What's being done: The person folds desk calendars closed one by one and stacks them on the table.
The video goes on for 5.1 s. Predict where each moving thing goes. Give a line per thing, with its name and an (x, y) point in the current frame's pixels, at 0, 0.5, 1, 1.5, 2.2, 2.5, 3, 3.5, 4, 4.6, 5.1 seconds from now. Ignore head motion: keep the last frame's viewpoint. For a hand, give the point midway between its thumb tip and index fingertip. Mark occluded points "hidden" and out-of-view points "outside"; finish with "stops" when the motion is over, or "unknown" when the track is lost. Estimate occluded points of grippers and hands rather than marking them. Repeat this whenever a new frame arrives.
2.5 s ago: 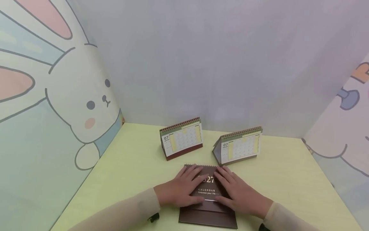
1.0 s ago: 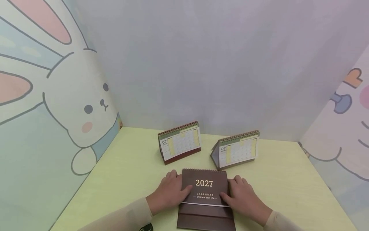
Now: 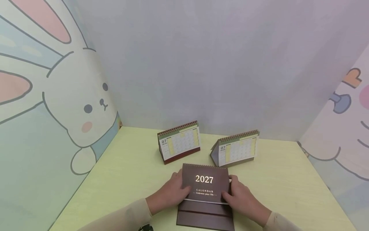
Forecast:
dark brown 2027 desk calendar: (205, 196) (205, 193) (204, 191) (199, 190) (192, 192) (189, 192) (182, 192) (173, 194) (167, 194) (161, 195) (160, 197)
left hand: (188, 178) (185, 176) (183, 174) (179, 173) (174, 174) (170, 174) (162, 176) (154, 177) (149, 177) (144, 179) (143, 181)
right hand: (226, 187) (228, 183) (226, 182) (222, 181) (214, 182) (210, 181) (204, 182) (195, 183) (188, 185) (181, 187) (180, 189)

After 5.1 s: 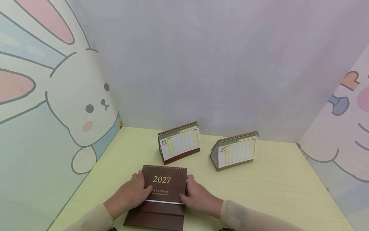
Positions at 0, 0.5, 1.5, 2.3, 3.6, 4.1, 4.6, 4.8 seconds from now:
left hand: (143, 180) (143, 182) (143, 187) (144, 191) (160, 172) (182, 166) (196, 162) (200, 158)
right hand: (179, 189) (180, 192) (181, 196) (181, 196) (210, 177) (237, 171) (253, 159) (257, 154)

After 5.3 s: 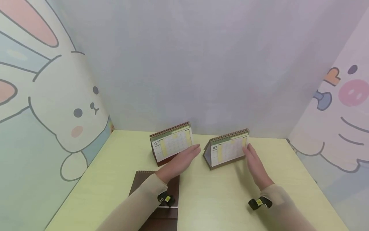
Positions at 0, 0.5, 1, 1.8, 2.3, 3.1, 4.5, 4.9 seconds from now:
left hand: (200, 148) (202, 145) (206, 146) (206, 144) (205, 142) (205, 139) (205, 136) (205, 136)

